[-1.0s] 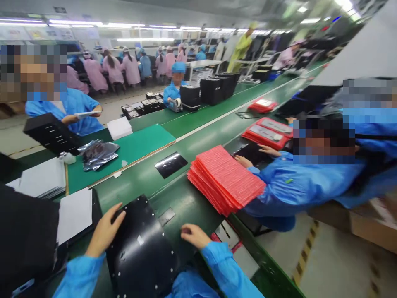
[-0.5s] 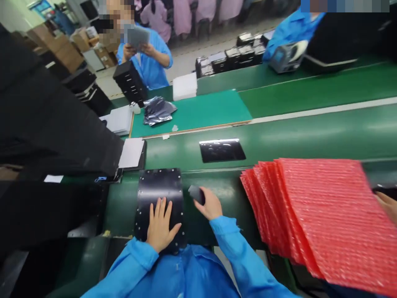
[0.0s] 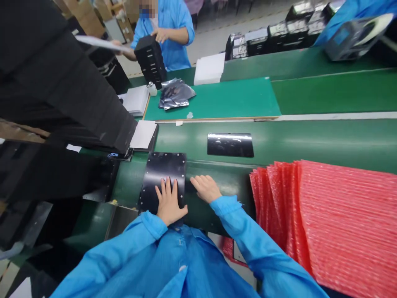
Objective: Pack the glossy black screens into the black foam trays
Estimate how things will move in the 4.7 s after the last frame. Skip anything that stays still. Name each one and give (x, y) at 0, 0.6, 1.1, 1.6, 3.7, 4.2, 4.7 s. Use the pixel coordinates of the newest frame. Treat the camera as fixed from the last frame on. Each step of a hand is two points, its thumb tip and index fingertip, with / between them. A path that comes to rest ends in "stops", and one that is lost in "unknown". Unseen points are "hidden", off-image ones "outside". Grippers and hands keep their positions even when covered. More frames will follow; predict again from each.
black studded cover tray: (164, 182) (162, 185) (168, 185) (165, 184) (138, 178) stops
small metal pry blade: (190, 183) (210, 187) stops
glossy black screen: hidden (164, 183) (163, 182) (153, 183) hidden hidden hidden
glossy black screen: (230, 145) (230, 145) (230, 145) (230, 145) (148, 183) (153, 180) (154, 181)
black studded slotted tray: hidden hidden hidden hidden (148, 181) (148, 181) (163, 184)
left hand: (185, 204)/(176, 178) (141, 184)/(145, 176) (148, 179)/(150, 174) (144, 180)/(149, 171) unknown
right hand: (198, 186)/(191, 180) (179, 192)/(182, 180) (173, 193)/(183, 180) (157, 176)/(163, 179) (160, 172)/(166, 174) (166, 189)/(175, 182) (174, 190)/(184, 175)

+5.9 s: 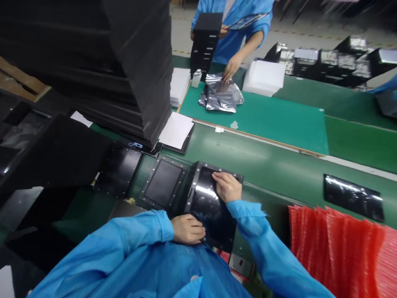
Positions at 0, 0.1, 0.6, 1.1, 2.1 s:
black studded cover tray: (163, 183) (163, 183) (163, 183) (163, 183) (175, 187)
glossy black screen: (213, 207) (212, 202) (212, 199) (210, 199) (231, 217)
black studded slotted tray: (212, 207) (211, 202) (210, 200) (209, 201) (231, 220)
left hand: (202, 239)/(204, 233) (201, 239)/(204, 233) (187, 222)/(184, 195) (186, 220)/(181, 198) (182, 205)/(178, 196)
right hand: (216, 178)/(208, 175) (216, 179)/(208, 173) (220, 233)/(226, 227) (220, 234)/(222, 222) (243, 248)/(222, 222)

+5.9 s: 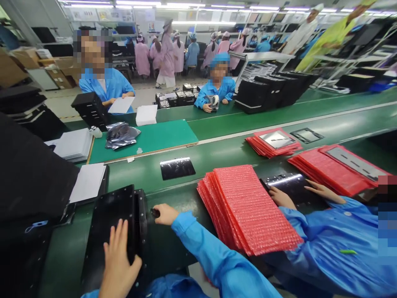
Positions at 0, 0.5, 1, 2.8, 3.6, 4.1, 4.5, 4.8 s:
black studded cover tray: (113, 240) (116, 246) (130, 240) (82, 252) stops
small metal pry blade: (154, 214) (169, 218) stops
glossy black screen: (177, 168) (177, 168) (177, 168) (177, 168) (177, 168) (180, 162) (192, 202) (174, 213)
left hand: (133, 253)/(124, 223) (92, 245)/(90, 227) (97, 234)/(100, 225) unknown
right hand: (155, 223)/(154, 217) (134, 242)/(145, 213) (126, 236)/(132, 223) outside/(23, 293) (163, 178)/(164, 180) (175, 162)/(174, 165) (159, 182)/(157, 188) (125, 199)/(126, 203)

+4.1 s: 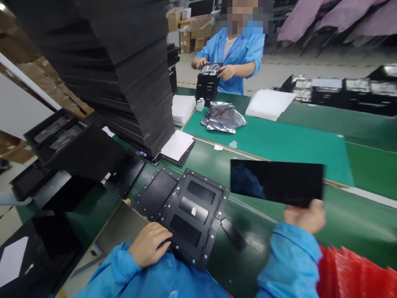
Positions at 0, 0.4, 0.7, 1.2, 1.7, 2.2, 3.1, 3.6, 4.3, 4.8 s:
glossy black screen: (277, 183) (262, 239) (229, 225) (217, 219) (191, 209) (192, 208) (198, 211) (199, 210) (193, 211) (193, 211)
black studded slotted tray: (194, 215) (194, 215) (194, 215) (194, 215) (191, 213) (193, 212) (188, 206) (194, 208) (192, 214) (192, 214)
left hand: (168, 240)/(173, 237) (142, 219)/(148, 218) (119, 200)/(125, 200) (133, 213)/(139, 210) (177, 203)/(178, 186) (192, 173)/(190, 168) (171, 246)/(174, 246) (168, 227)/(172, 202) (158, 192)/(148, 182) (156, 199)/(155, 196)
right hand: (306, 195)/(301, 197) (278, 209)/(266, 210) (211, 185)/(211, 190) (201, 226)/(213, 223) (204, 233)/(216, 219) (222, 189)/(224, 185) (204, 190)/(200, 180) (202, 249)/(209, 245) (213, 262)/(214, 247) (219, 251)/(213, 235)

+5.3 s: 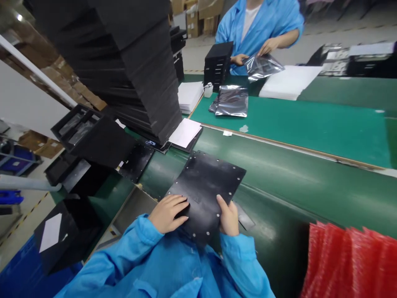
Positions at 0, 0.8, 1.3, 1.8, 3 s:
black studded plate: (136, 161) (140, 161) (143, 175) (177, 180) (202, 192)
small metal pry blade: (244, 219) hidden hidden hidden (226, 204)
left hand: (188, 221)/(190, 206) (133, 154)/(129, 153) (136, 167)/(136, 172) (165, 166)/(168, 171) (205, 194)/(198, 169)
right hand: (216, 195)/(213, 193) (197, 196)/(206, 203) (151, 178)/(159, 188) (176, 208)/(183, 218) (233, 210)/(230, 204)

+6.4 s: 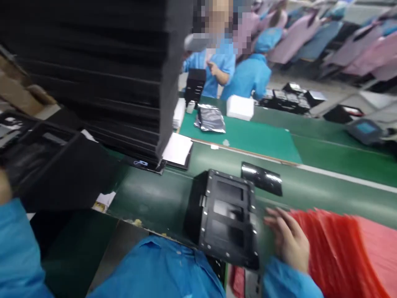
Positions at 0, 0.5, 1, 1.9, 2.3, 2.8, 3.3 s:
glossy black screen: (261, 178) (264, 179) (287, 196) (232, 217) (228, 215) (219, 215) (229, 216)
right hand: (275, 216)/(274, 209) (270, 187)/(267, 187) (296, 198)/(290, 197) (245, 211)/(247, 203) (250, 259)/(253, 243) (250, 185)/(244, 180) (247, 189)/(249, 180)

